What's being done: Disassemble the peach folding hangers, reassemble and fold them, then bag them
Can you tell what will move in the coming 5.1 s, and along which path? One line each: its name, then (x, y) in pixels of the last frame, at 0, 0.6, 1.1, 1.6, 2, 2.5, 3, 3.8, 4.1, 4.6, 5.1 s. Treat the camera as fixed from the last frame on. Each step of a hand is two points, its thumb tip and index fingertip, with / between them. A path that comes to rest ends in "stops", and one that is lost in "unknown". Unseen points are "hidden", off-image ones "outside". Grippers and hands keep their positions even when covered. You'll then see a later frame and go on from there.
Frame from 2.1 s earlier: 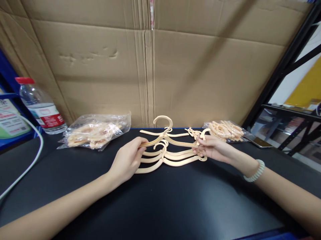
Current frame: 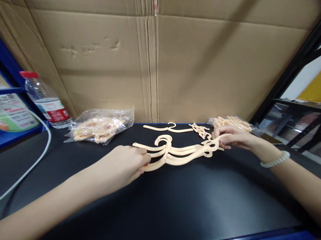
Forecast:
peach folding hanger: (166, 157) (167, 153) stops
peach folding hanger: (169, 129) (169, 129) (169, 129) (169, 129) (169, 129) (169, 129) (172, 131) (167, 125) (177, 132) (173, 132) (171, 134)
peach hanger end piece: (216, 143) (219, 166) (216, 159) (214, 154) stops
peach hanger end piece: hidden hidden hidden hidden hidden hidden (208, 130) (218, 113) (212, 127) (216, 136) (211, 139)
left hand: (139, 166)/(141, 171) (144, 161)/(146, 165) (148, 160)/(148, 163) (150, 158)/(150, 158) (149, 151)/(149, 153) (144, 135)/(151, 131) (157, 130)/(159, 130) (147, 135)/(150, 133) (152, 146)/(156, 142) (152, 148)/(157, 143) (153, 149)/(157, 145)
right hand: (219, 140)/(220, 144) (217, 154)/(218, 152) (212, 160)/(216, 160) (210, 142)/(212, 145) (211, 134)/(211, 137) (210, 125)/(207, 127) (208, 127)/(207, 130) (223, 120)/(223, 122) (207, 137)/(207, 136) (208, 143)/(209, 144) (208, 146)/(209, 145)

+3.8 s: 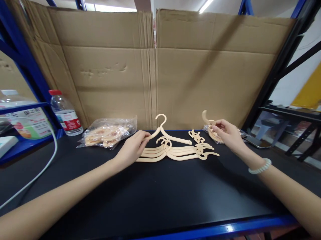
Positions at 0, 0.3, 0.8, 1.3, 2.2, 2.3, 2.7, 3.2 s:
peach folding hanger: (161, 129) (165, 135) (166, 136) (166, 138) (165, 137) (164, 137) (162, 137) (167, 155)
peach hanger end piece: (207, 120) (201, 132) (205, 139) (201, 142) (202, 140) (203, 139) (202, 146) (206, 156)
left hand: (148, 139)/(151, 138) (152, 148)/(156, 145) (153, 150)/(156, 146) (153, 151)/(156, 148) (153, 151)/(157, 148) (152, 150)/(156, 146) (148, 149)/(151, 148) (149, 164)/(152, 163)
right hand: (211, 126)/(211, 127) (197, 140)/(198, 139) (198, 145)/(200, 146) (199, 147)/(200, 147) (195, 147)/(198, 147) (196, 144)/(195, 144) (207, 143)/(206, 143) (208, 151)/(206, 151)

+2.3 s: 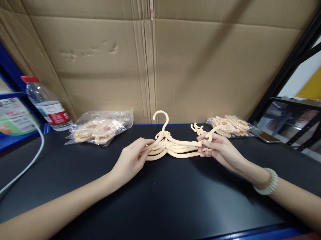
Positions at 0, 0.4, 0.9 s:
peach folding hanger: (164, 133) (162, 133) (167, 155)
peach hanger end piece: (211, 135) (208, 143) (212, 154)
left hand: (150, 149)/(154, 144) (145, 148)/(148, 146) (146, 164)/(150, 163)
right hand: (202, 142)/(201, 141) (215, 140)/(212, 139) (214, 149)/(212, 148)

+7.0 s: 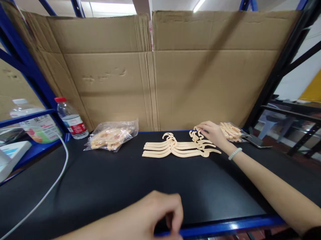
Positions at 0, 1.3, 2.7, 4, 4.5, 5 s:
peach folding hanger: (172, 152) (171, 150) (180, 140) (176, 144) (180, 137) (171, 154)
peach hanger end piece: (209, 152) (209, 152) hidden hidden (215, 156) hidden
peach hanger end piece: (199, 129) (137, 143) (140, 143) (135, 147) (138, 148) (130, 162)
left hand: outside (152, 146)/(149, 150) (149, 148)/(148, 151) (149, 151)/(142, 154) (153, 158)/(154, 160) (161, 188)/(168, 163)
right hand: (200, 129)/(196, 128) (185, 156)/(185, 157) (191, 147)/(188, 145) (188, 152)/(183, 150) (188, 147)/(185, 143) (183, 160)/(180, 160)

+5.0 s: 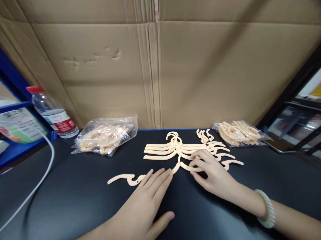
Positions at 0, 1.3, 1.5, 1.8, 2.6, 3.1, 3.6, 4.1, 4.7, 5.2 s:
peach folding hanger: (178, 152) (178, 152) (178, 152) (178, 152) (178, 152) (178, 152) (178, 152) (178, 152) (179, 146) (198, 135)
peach folding hanger: (180, 163) (189, 167) (189, 167) (189, 167) (185, 163) stops
peach hanger end piece: hidden (233, 162) (233, 162) (233, 162) (223, 153) (229, 166) stops
peach hanger end piece: (126, 178) (136, 176) stops
peach hanger end piece: hidden hidden hidden hidden hidden (210, 131) (206, 132) (161, 172) (135, 151) (131, 150)
left hand: (169, 211)/(176, 175) (175, 209)/(181, 179) (177, 214)/(184, 179) (177, 213)/(182, 178) (171, 213)/(181, 177) (169, 211)/(181, 176) (169, 208)/(187, 185) (174, 184)/(175, 182) (150, 157)/(147, 160) (146, 154)/(143, 157)

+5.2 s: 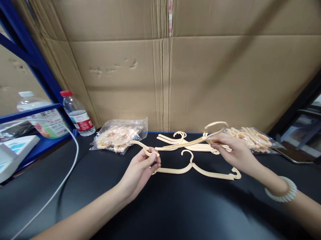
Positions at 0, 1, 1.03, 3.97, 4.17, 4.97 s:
peach folding hanger: (206, 138) (192, 147) (192, 146) (193, 165) stops
peach hanger end piece: hidden (247, 161) (249, 161) (237, 170) stops
peach hanger end piece: (145, 148) (137, 151) (136, 151) (144, 169) stops
left hand: (159, 153)/(155, 155) (157, 157)/(147, 159) (156, 157)/(147, 158) (179, 204)/(187, 187) (179, 204)/(190, 187) (179, 205)/(193, 192)
right hand: (214, 144)/(208, 142) (207, 157)/(199, 152) (207, 156)/(199, 151) unknown

